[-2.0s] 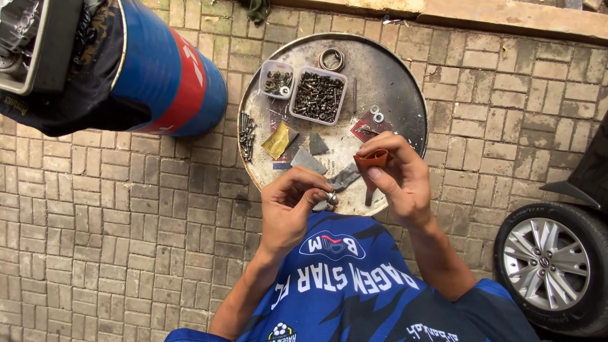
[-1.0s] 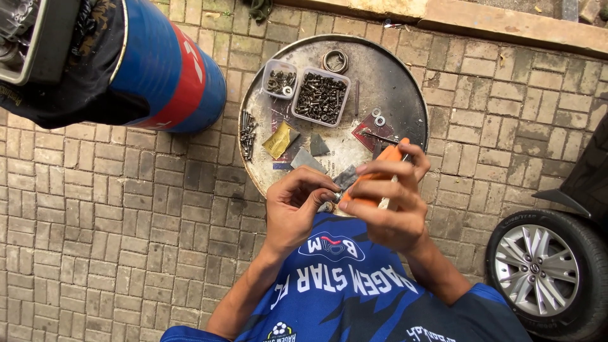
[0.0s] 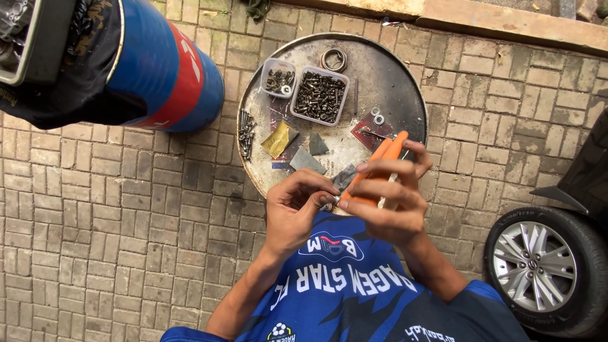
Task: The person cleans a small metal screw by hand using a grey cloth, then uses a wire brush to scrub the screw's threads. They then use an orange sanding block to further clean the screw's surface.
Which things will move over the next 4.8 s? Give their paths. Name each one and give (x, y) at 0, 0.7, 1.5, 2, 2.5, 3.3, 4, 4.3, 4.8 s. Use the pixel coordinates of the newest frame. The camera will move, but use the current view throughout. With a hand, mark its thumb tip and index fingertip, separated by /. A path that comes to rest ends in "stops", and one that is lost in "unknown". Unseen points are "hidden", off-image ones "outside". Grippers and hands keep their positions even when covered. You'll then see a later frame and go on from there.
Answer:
left hand: (335, 192)/(336, 192) (336, 194)/(337, 194) (341, 193)/(341, 193) (338, 191)/(337, 189) (336, 189)/(335, 187) (334, 185)/(334, 180) (337, 190)/(336, 186) stops
right hand: (350, 194)/(336, 208) (353, 194)/(336, 208) (358, 192)/(346, 204) (352, 198)/(337, 213) (342, 206)/(332, 219) (350, 178)/(350, 185) (345, 192)/(337, 209) (342, 204)/(337, 221) (339, 198)/(337, 216)

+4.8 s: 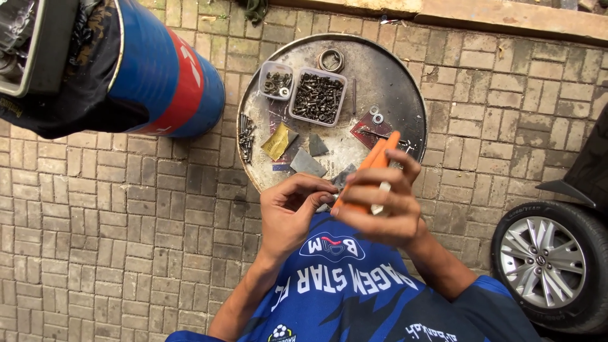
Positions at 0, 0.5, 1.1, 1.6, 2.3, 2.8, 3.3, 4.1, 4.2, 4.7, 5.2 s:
small silver metal screw: (335, 198) (340, 197) (335, 198) (335, 197) (334, 183) (336, 182) (340, 186) (339, 182) (337, 180) (340, 196) (339, 200)
folded orange sandpaper: (367, 176) (372, 169) (370, 168) (377, 152) (367, 171) (369, 161) (363, 159) (379, 169) (389, 180) (362, 212) (353, 218)
left hand: (333, 192)/(332, 190) (336, 192)/(337, 186) (334, 194)/(335, 192) (334, 193)/(333, 192) (331, 180)/(332, 175) (333, 180)/(333, 175) (339, 182)/(339, 180) (337, 175)/(338, 172) (337, 176)/(338, 173) (341, 191)/(340, 190) (337, 196)/(337, 194)
right hand: (335, 200)/(333, 217) (351, 188)/(346, 200) (352, 191)/(336, 205) (362, 162)/(350, 174) (367, 179)/(360, 136) (363, 165)/(378, 143) (352, 166)/(366, 146) (356, 171)/(364, 162) (355, 173)/(370, 169) (355, 206)/(349, 206) (358, 221)/(346, 214)

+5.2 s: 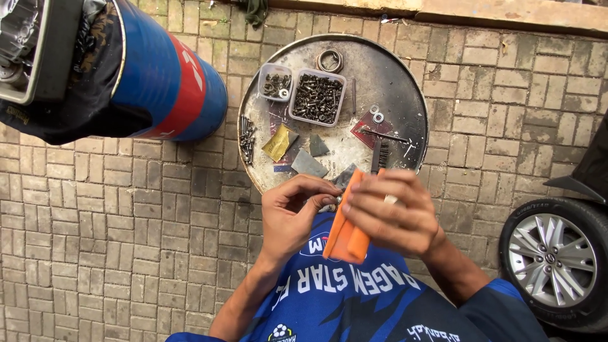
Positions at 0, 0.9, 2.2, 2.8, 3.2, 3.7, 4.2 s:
folded orange sandpaper: (351, 218) (363, 208) (354, 213) (357, 208) (353, 225) (349, 217) (357, 206)
right hand: (356, 220)/(345, 214) (353, 205)/(349, 211) (344, 209)/(340, 219) (354, 198)/(347, 211) (355, 223)/(346, 230) (353, 217)/(342, 222) (354, 201)/(348, 210)

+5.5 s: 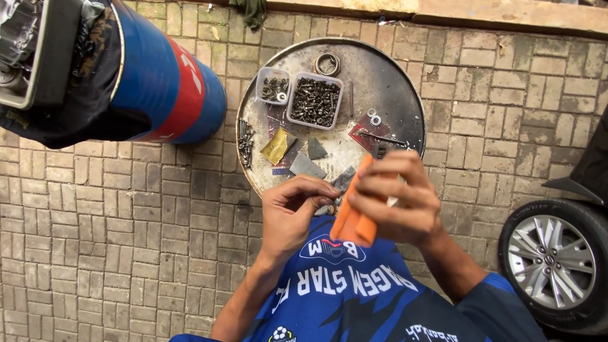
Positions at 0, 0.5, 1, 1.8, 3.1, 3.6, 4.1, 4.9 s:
folded orange sandpaper: (360, 201) (356, 210) (358, 195) (348, 206) (350, 225) (354, 222) (357, 215) (353, 228)
left hand: (337, 195)/(335, 197) (339, 199)/(336, 199) (334, 196)/(333, 197) (326, 191)/(326, 182) (321, 197)/(333, 208) stops
right hand: (349, 205)/(349, 205) (348, 219)/(348, 212) (352, 212)/(350, 195) (340, 227)/(333, 198) (348, 226)/(342, 229) (352, 221)/(344, 227) (357, 206)/(345, 218) (354, 225)/(342, 235)

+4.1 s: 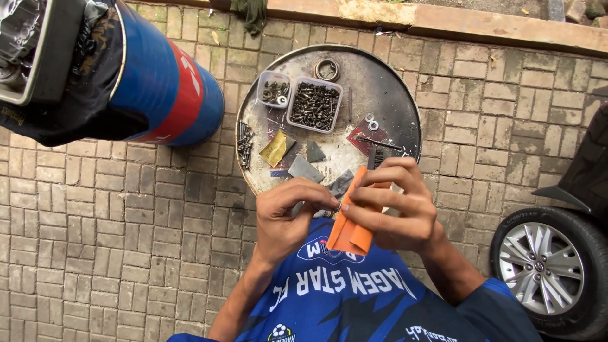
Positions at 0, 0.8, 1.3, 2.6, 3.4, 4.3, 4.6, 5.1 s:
small silver metal screw: (338, 207) (338, 207) (334, 206) (336, 202) (334, 203) (331, 196) (335, 203) (338, 203)
folded orange sandpaper: (357, 212) (354, 225) (372, 192) (348, 224) (351, 214) (360, 208) (355, 214) (350, 222)
left hand: (321, 196)/(335, 208) (323, 197)/(335, 209) (320, 196)/(331, 205) (330, 198)/(331, 200) (328, 200)/(328, 200) (329, 197)/(325, 190) (334, 204)/(329, 191) (330, 199)/(333, 202)
right hand: (358, 202)/(346, 215) (354, 221)/(342, 232) (354, 201)/(354, 191) (347, 218)/(337, 232) (357, 207)/(341, 216) (345, 207)/(342, 209) (343, 214)/(340, 215) (353, 219)/(340, 228)

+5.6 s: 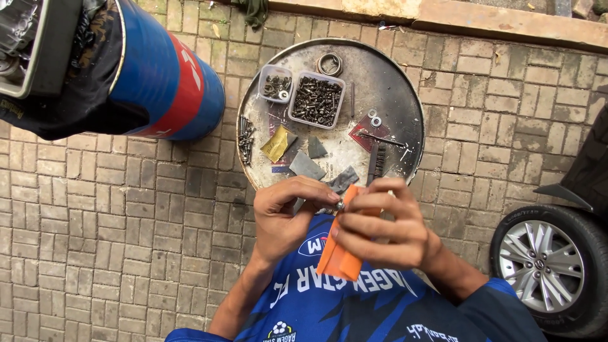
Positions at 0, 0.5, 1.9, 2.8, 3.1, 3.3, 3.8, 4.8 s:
folded orange sandpaper: (348, 233) (350, 231) (353, 233) (358, 222) (353, 233) (354, 233) (354, 235) (358, 212)
right hand: (350, 229)/(334, 238) (353, 226)/(340, 237) (351, 233)/(342, 242) (353, 223)/(345, 228) (351, 230)/(340, 241) (348, 244)/(343, 238) (345, 242)/(343, 242) (358, 211)/(347, 215)

